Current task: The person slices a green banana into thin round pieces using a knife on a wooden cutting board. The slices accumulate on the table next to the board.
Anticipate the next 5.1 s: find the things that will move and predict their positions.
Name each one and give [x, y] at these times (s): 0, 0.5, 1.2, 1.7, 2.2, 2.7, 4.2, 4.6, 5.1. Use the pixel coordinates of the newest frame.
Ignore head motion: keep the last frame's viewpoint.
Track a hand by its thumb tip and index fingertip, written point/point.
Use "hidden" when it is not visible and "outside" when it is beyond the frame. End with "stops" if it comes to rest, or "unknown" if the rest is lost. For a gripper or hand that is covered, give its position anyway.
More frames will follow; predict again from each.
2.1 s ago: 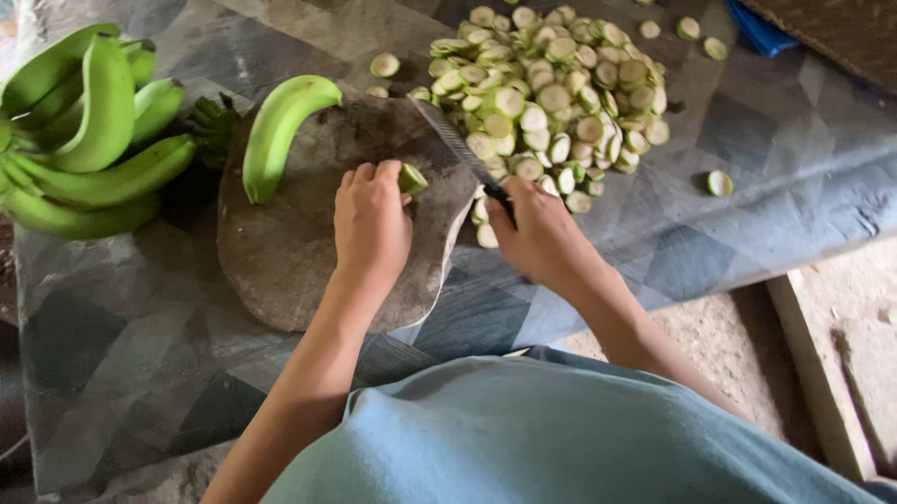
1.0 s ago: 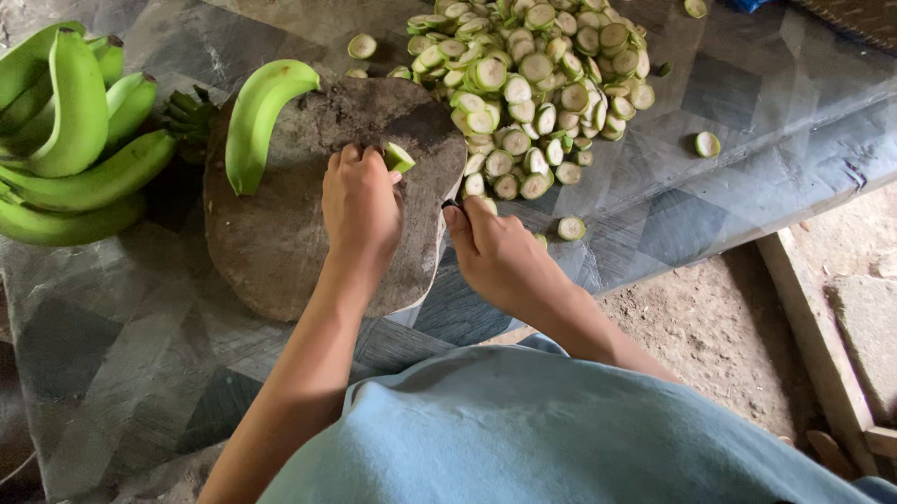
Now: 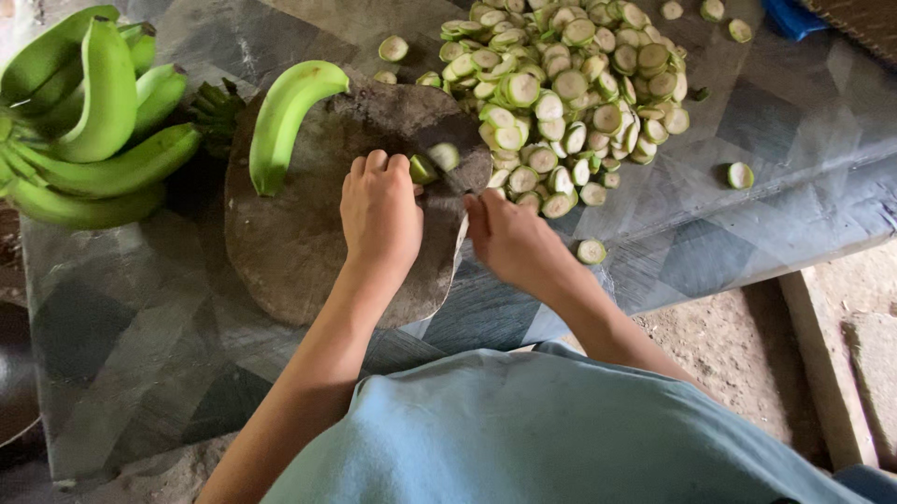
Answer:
black-handled kitchen knife: [451, 179] [460, 158] [452, 193] [452, 196] [434, 180] [498, 125] [449, 196] [447, 195] [434, 181]
left hand: [406, 194]/[405, 182] [410, 189]/[408, 180] [417, 178]/[406, 175] [413, 176]/[405, 176] [407, 189]/[409, 171] [410, 183]/[413, 172] [409, 179]/[410, 176] [412, 177]/[412, 176] [406, 181]/[407, 172]
right hand: [472, 202]/[487, 216] [486, 193]/[497, 214] [470, 226]/[489, 233] [468, 229]/[490, 233] [451, 209]/[471, 213] [514, 153]/[528, 172] [463, 224]/[483, 228] [464, 225]/[486, 227] [449, 209]/[471, 215]

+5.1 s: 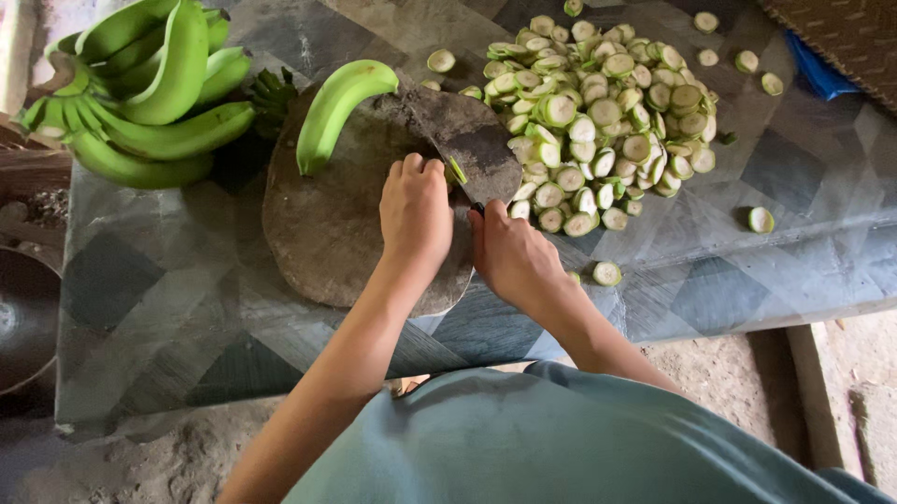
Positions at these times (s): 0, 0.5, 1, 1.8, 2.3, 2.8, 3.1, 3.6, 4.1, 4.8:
black-handled kitchen knife: [461, 189] [545, 148] [501, 169] [473, 187] [466, 181] [466, 174] [513, 116] [487, 159] [476, 186] [470, 190]
right hand: [473, 216]/[492, 225] [564, 179]/[562, 207] [519, 210]/[540, 202] [491, 220]/[507, 207] [496, 235]/[501, 209] [497, 213]/[504, 196] [524, 157]/[546, 141] [501, 191]/[518, 173] [489, 217]/[507, 199] [487, 223]/[504, 211]

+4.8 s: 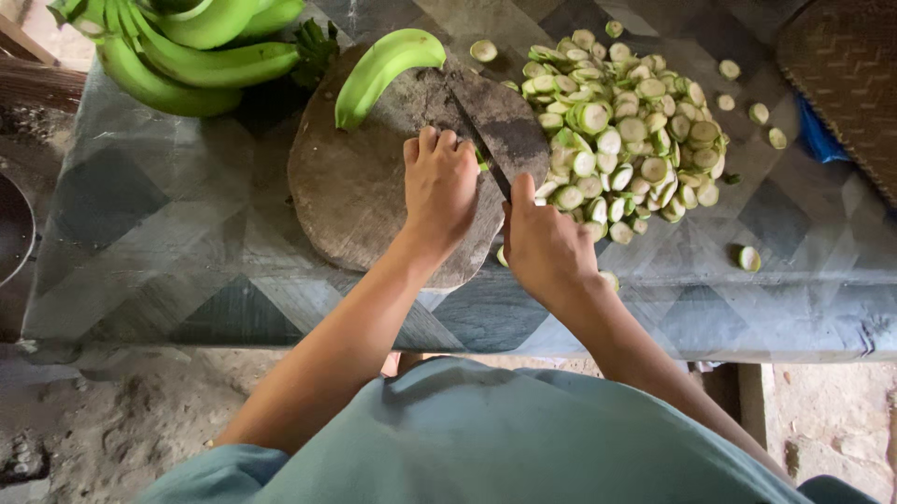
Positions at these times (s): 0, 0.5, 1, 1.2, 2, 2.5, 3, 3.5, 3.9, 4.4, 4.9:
black-handled kitchen knife: [496, 172] [479, 149] [542, 150] [563, 123] [577, 132] [552, 148] [500, 168] [492, 169] [483, 164] [553, 143] [629, 80]
cut piece of green banana: [481, 160] [477, 144] [477, 147] [481, 148] [477, 148] [476, 151] [479, 153] [477, 154] [479, 155] [495, 141] hidden
left hand: [462, 168]/[468, 160] [465, 160]/[466, 161] [468, 161]/[469, 144] [461, 175]/[469, 156] [466, 162]/[463, 158] [467, 159]/[465, 158] [474, 158]/[465, 161] [468, 162]/[466, 161] [467, 174]/[464, 163] [485, 148]/[488, 137] [541, 75]/[566, 66]
right hand: [506, 209]/[524, 201] [503, 202]/[511, 186] [551, 187]/[570, 191] [563, 159]/[585, 169] [572, 166]/[581, 180] [557, 183]/[571, 195] [504, 206]/[526, 209] [500, 211]/[521, 212] [491, 199]/[508, 198] [554, 173]/[569, 187] [634, 122]/[640, 137]

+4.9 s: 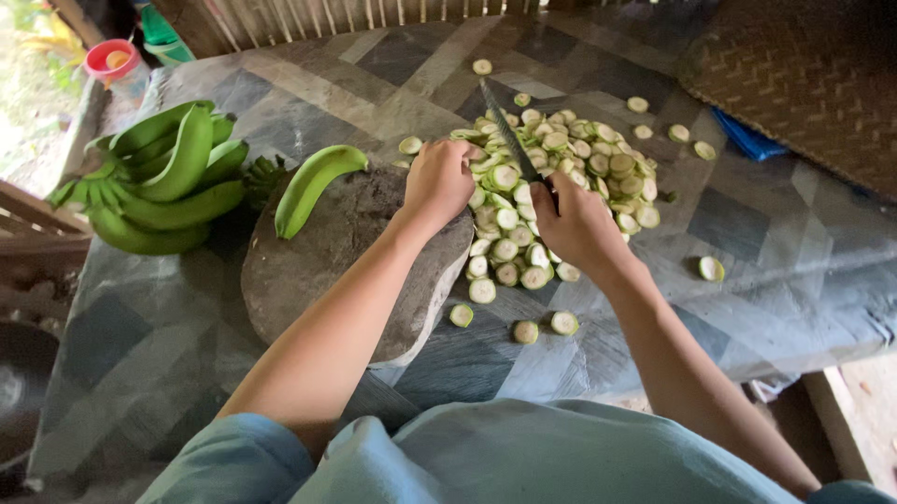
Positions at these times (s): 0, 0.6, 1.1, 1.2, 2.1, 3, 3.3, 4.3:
black-handled kitchen knife: [520, 155] [516, 198] [546, 203] [541, 205] [479, 223] [467, 217] [485, 205] [474, 211]
single green banana: [310, 179] [372, 170] [367, 167] [371, 163] [431, 194] stops
left hand: [455, 168]/[475, 155] [367, 181]/[361, 163] [368, 182]/[347, 157] [376, 179]/[360, 161] [437, 234]/[440, 186] [436, 236]/[441, 190] [438, 237]/[447, 194] [438, 235]/[450, 194]
right hand: [535, 186]/[550, 195] [542, 232]/[558, 235] [550, 234]/[568, 226] [546, 238]/[563, 234] [486, 248]/[506, 251] [475, 246]/[492, 247] [492, 231]/[511, 230] [476, 238]/[496, 237]

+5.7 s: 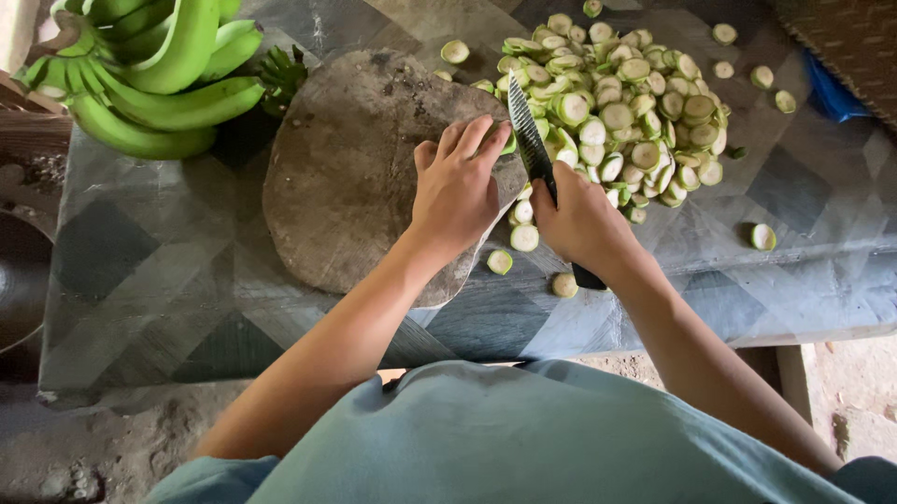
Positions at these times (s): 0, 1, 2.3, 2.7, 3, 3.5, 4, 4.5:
black-handled kitchen knife: [534, 154] [540, 142] [564, 122] [529, 145] [523, 155] [517, 157] [514, 157] [507, 155]
single green banana: [506, 144] [505, 139] [506, 134] [501, 137] [498, 136] [494, 140] [493, 135] [489, 131]
left hand: [484, 181]/[505, 125] [483, 179]/[505, 127] [481, 170]/[513, 119] [487, 156]/[508, 115] [480, 152]/[503, 121] [472, 154]/[493, 129] [469, 152]/[492, 128] [477, 147]/[496, 118]
right hand: [536, 185]/[552, 187] [541, 177]/[555, 183] [548, 167]/[595, 161] [535, 188]/[554, 191] [524, 198]/[517, 213] [520, 197]/[523, 217] [520, 207]/[524, 226] [512, 192]/[514, 220]

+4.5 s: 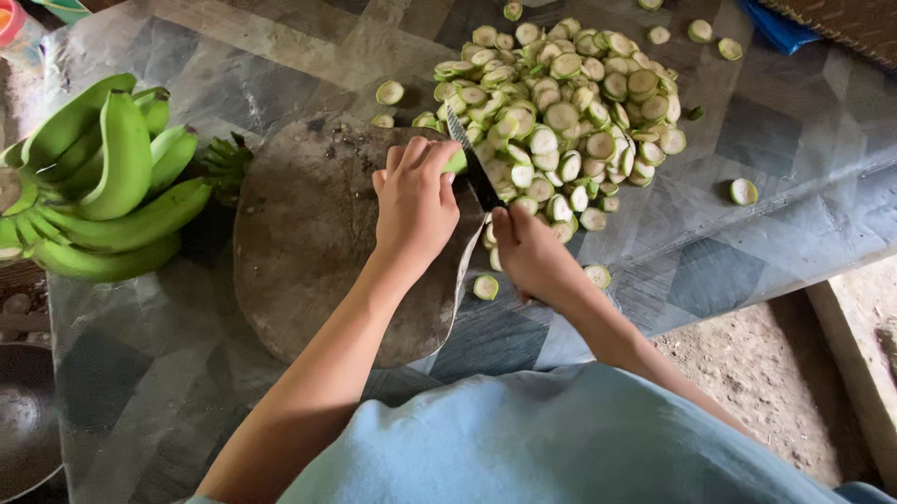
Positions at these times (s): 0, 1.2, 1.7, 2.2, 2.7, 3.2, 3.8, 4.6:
right hand: [493, 211]/[503, 236] [472, 204]/[483, 224] [504, 196]/[511, 228] [504, 210]/[510, 248] [481, 203]/[492, 228] [497, 193]/[502, 233] [487, 206]/[492, 241] [493, 188]/[503, 229]

